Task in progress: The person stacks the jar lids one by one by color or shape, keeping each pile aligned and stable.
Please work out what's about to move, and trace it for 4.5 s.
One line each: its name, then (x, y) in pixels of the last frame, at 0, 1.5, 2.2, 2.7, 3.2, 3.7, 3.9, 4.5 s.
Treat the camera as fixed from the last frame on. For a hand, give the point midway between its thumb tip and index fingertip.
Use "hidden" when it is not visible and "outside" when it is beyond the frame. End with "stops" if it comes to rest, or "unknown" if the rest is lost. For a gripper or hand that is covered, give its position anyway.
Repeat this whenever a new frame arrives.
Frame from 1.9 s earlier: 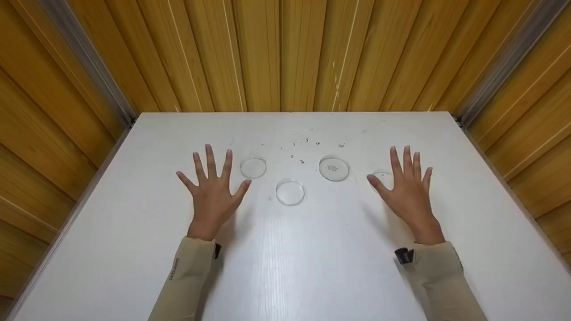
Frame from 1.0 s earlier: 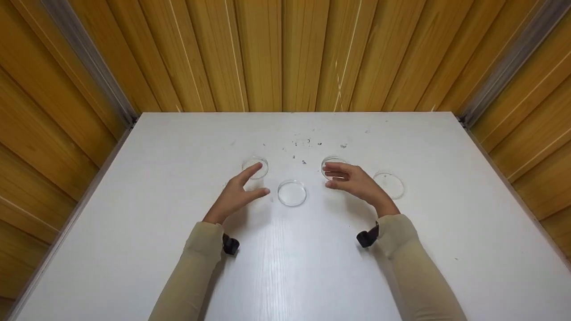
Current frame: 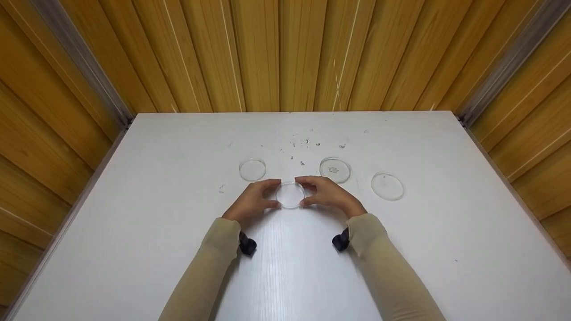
small clear round lid: (290, 194) (304, 208) (311, 226) (313, 231) stops
left hand: (285, 195) (298, 209) (308, 228) (310, 232) (310, 233) (309, 234) (308, 234) (287, 197)
right hand: (302, 195) (316, 209) (324, 225) (326, 230) (324, 232) (324, 235) (324, 234) (316, 197)

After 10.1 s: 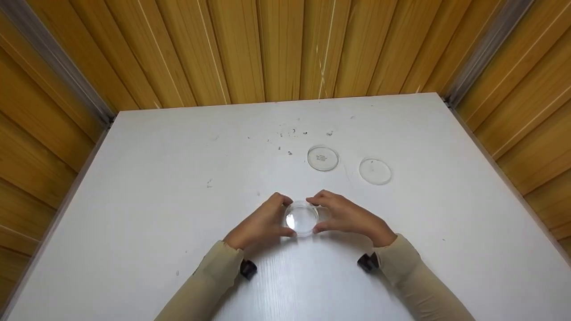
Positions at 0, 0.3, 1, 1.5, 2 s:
left hand: (298, 222) (298, 222) (298, 223) (298, 222) (294, 210)

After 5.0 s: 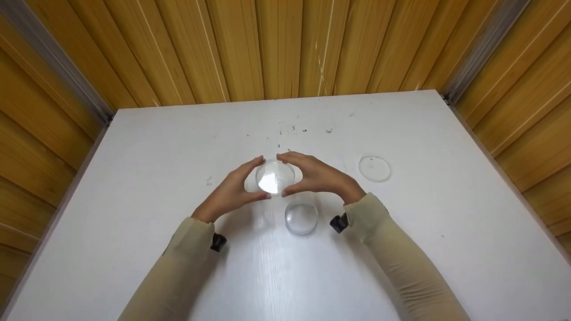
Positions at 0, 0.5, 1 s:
clear lid with printed text: (275, 177) (256, 206) (257, 216)
left hand: (273, 179) (252, 206) (256, 216)
right hand: (284, 178) (264, 205) (267, 217)

